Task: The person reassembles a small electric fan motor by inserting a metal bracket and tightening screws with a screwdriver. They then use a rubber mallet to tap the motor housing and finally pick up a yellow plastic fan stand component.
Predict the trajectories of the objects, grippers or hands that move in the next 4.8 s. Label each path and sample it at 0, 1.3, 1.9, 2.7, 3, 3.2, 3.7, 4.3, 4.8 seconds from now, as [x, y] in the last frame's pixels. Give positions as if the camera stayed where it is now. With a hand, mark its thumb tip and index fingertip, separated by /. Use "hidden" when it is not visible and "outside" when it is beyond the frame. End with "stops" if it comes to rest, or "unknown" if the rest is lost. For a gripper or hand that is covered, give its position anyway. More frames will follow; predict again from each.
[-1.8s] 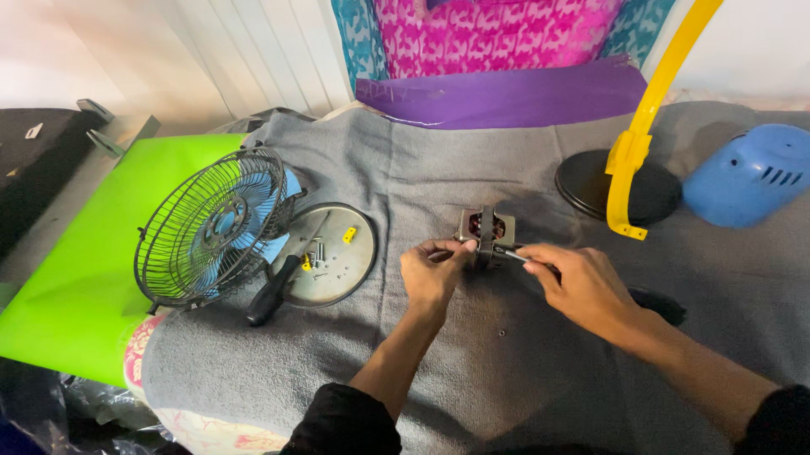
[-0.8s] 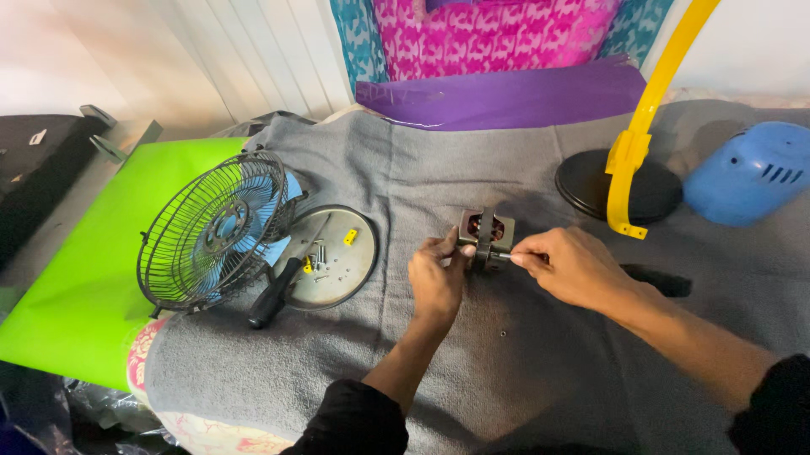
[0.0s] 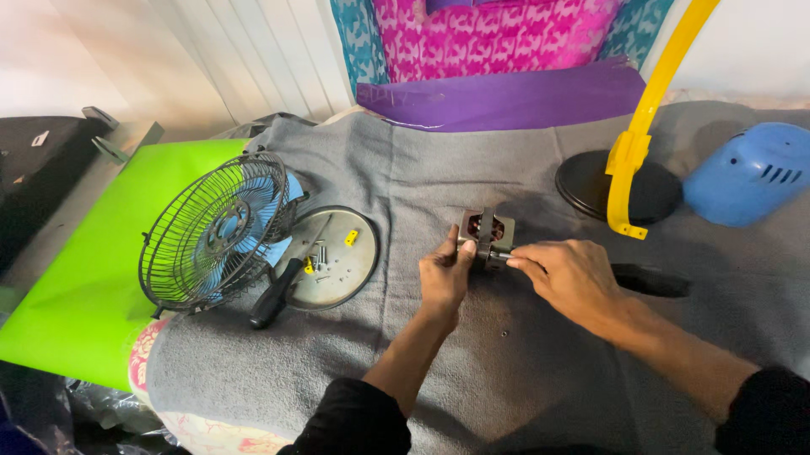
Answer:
black-handled socket screwdriver: [601, 270] [592, 261] [567, 286] [572, 307] stops
left hand: [472, 244]/[460, 228] [465, 242]/[461, 222] [469, 242]/[459, 224] [464, 218]/[458, 221] [469, 225]/[466, 223] [468, 245]/[453, 216] [482, 271]/[466, 211] [408, 249]/[409, 231] [325, 256]/[324, 259]
right hand: [509, 264]/[513, 256] [505, 264]/[508, 255] [507, 264]/[510, 270] [524, 279]/[540, 267] [496, 262]/[505, 267] [496, 267]/[497, 256] [515, 277]/[518, 238] [537, 228]/[522, 207] [442, 252]/[422, 245]

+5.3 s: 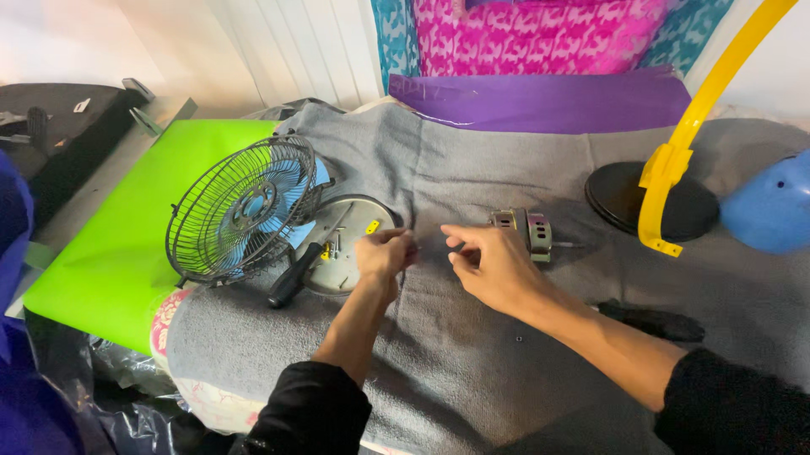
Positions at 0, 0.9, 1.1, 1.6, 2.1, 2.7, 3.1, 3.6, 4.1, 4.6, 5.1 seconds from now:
long thin metal bolt: [415, 235] [445, 248] [443, 247] [451, 249] [522, 246] [548, 256] [538, 256] [534, 255] stops
left hand: [409, 233]/[409, 233] [329, 254]/[326, 252] [327, 251]/[329, 244] [329, 256]/[328, 250] [440, 226]/[440, 222] [503, 252]/[505, 240] [500, 254]/[504, 243] [500, 253]/[505, 241] [509, 253]/[511, 243] [511, 259]/[510, 247] [516, 261]/[512, 255]
right hand: [451, 254]/[439, 224] [445, 251]/[441, 243] [444, 252]/[439, 243] [448, 252]/[444, 240] [533, 251]/[530, 234] [559, 262]/[561, 244] [547, 256]/[552, 242] stops

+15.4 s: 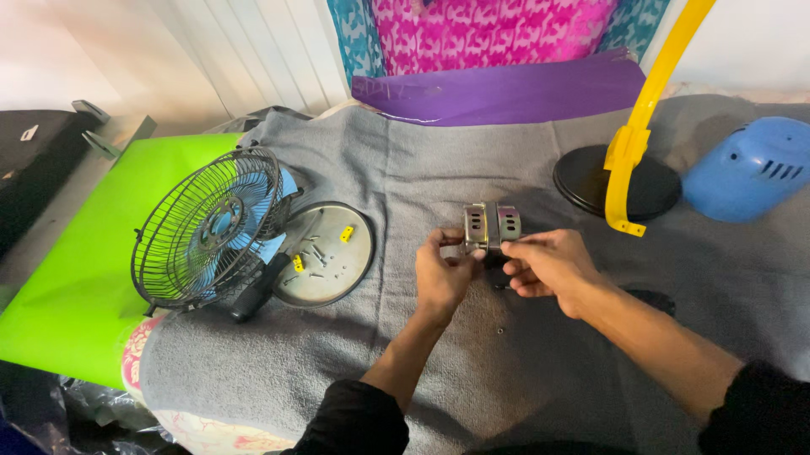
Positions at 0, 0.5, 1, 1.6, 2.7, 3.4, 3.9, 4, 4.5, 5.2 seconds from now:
left hand: [483, 248]/[466, 235] [484, 247]/[468, 232] [483, 238]/[452, 225] [483, 242]/[461, 215] [475, 226]/[454, 220] [480, 246]/[457, 210] [480, 246]/[457, 211] [474, 230]/[455, 217] [480, 247]/[456, 213] [472, 230]/[457, 216]
right hand: [506, 248]/[505, 252] [507, 246]/[506, 242] [508, 253]/[514, 231] [504, 253]/[506, 222] stops

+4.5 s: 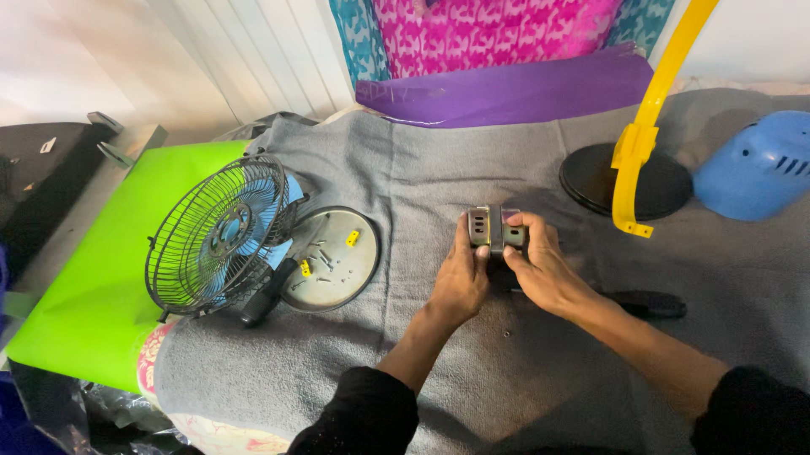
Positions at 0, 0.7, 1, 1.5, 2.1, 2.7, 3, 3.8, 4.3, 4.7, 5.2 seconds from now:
left hand: [484, 248]/[459, 214] [476, 231]/[462, 218] [482, 244]/[459, 213] [481, 255]/[458, 217] [483, 246]/[459, 215] [480, 257]/[456, 218] [475, 230]/[459, 223] [482, 256]/[458, 223] [478, 232]/[462, 225] [484, 246]/[461, 223] [480, 257]/[460, 222]

